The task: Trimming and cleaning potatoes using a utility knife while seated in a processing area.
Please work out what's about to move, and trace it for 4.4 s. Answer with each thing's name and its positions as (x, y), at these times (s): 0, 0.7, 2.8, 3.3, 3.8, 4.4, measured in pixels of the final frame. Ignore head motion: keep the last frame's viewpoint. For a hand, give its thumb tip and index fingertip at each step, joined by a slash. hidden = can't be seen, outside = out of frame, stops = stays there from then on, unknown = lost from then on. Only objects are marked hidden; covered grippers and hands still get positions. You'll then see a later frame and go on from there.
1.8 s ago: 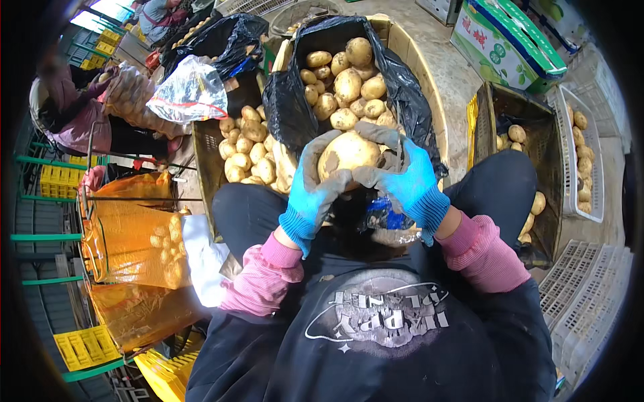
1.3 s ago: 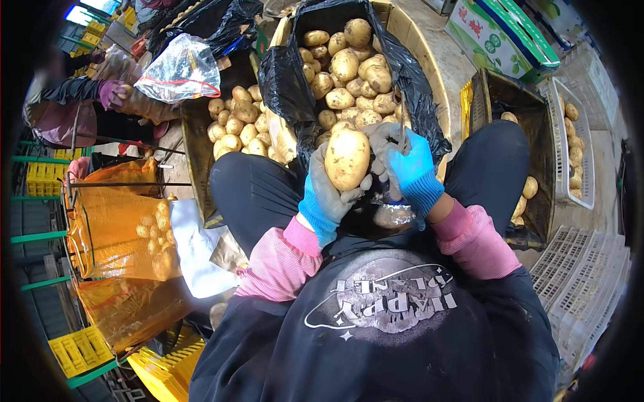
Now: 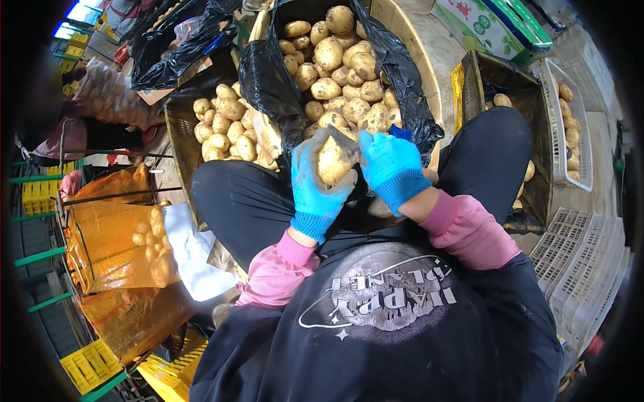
utility knife: (347, 143) (385, 128) hidden hidden hidden (398, 129)
large oval potato: (334, 161) (336, 148) (526, 167) hidden hidden hidden
large round potato: hidden hidden (355, 66) (364, 72) (331, 144) (334, 146)
left hand: (350, 175)/(324, 134) (356, 180)/(307, 120) (369, 75)/(351, 57) (365, 87)/(343, 49) (331, 149)/(319, 118) (361, 172)/(306, 121)
right hand: (366, 153)/(367, 144) (357, 169)/(341, 118) (532, 164)/(528, 160) (421, 64)/(399, 64) (347, 162)/(346, 124) (372, 138)/(366, 117)

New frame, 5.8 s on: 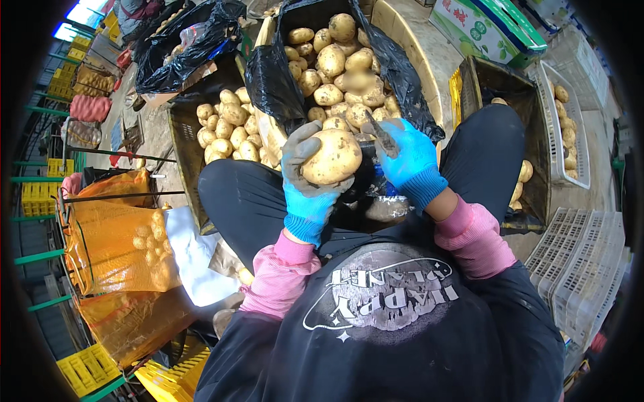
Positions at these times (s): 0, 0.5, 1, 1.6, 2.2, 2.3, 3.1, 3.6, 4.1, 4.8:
utility knife: (384, 139) (385, 145) (519, 130) (450, 107) (375, 94) (361, 108) (386, 102) (397, 107) (389, 122) (466, 86)
large round potato: (331, 157) (346, 151) (536, 61) hidden hidden hidden hidden hidden hidden hidden
large speckled oval potato: hidden hidden hidden hidden (340, 125) (329, 134) (342, 128) (349, 138) (337, 133) (425, 87)
left hand: (360, 181)/(314, 138) (371, 179)/(328, 117) (325, 61)/(331, 45) (351, 128)/(348, 102) (334, 133)/(317, 101) (335, 148)/(308, 113) (364, 160)/(321, 106) (372, 168)/(323, 112) (344, 159)/(311, 111) (378, 61)/(387, 70)
right hand: (371, 142)/(371, 122) (379, 130)/(352, 130) (539, 100)/(534, 67) (509, 151)/(503, 147) (392, 120)/(385, 84) (381, 128)/(374, 95) (361, 148)/(361, 102) (365, 128)/(365, 103) (364, 128)/(356, 112) (444, 107)/(439, 75)

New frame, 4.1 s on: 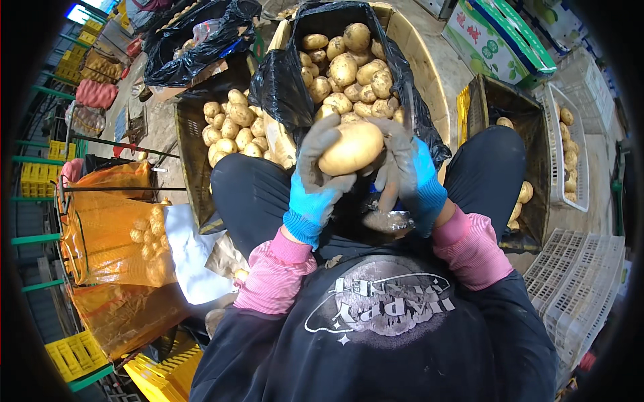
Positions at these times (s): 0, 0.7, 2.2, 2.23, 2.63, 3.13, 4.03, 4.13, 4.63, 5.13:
utility knife: (401, 141) (479, 112) (407, 143) (408, 144) (411, 153) (421, 157) (386, 157) (388, 160) (398, 166) (413, 162)
large speckled oval potato: (350, 148) (440, 110) hidden hidden hidden hidden hidden hidden hidden hidden
round mud-spotted potato: hidden hidden (353, 160) (351, 162) (347, 174) (362, 163) (356, 171) (358, 174) (353, 173) (367, 178)
left hand: (357, 175)/(327, 123) (396, 78)/(404, 88) (367, 173)/(344, 124) (359, 166)/(344, 126) (312, 154)/(335, 135) (349, 155)/(353, 132) (347, 166)/(353, 150) (345, 163)/(348, 146) (351, 174)/(341, 150) (364, 205)/(353, 150)
right hand: (377, 145)/(370, 127) (457, 131)/(454, 97) (377, 179)/(366, 144) (373, 183)/(365, 143) (364, 204)/(361, 142) (369, 198)/(376, 135) (369, 160)/(368, 154) (365, 167)/(367, 157) (370, 178)/(376, 153) (380, 173)/(381, 141)

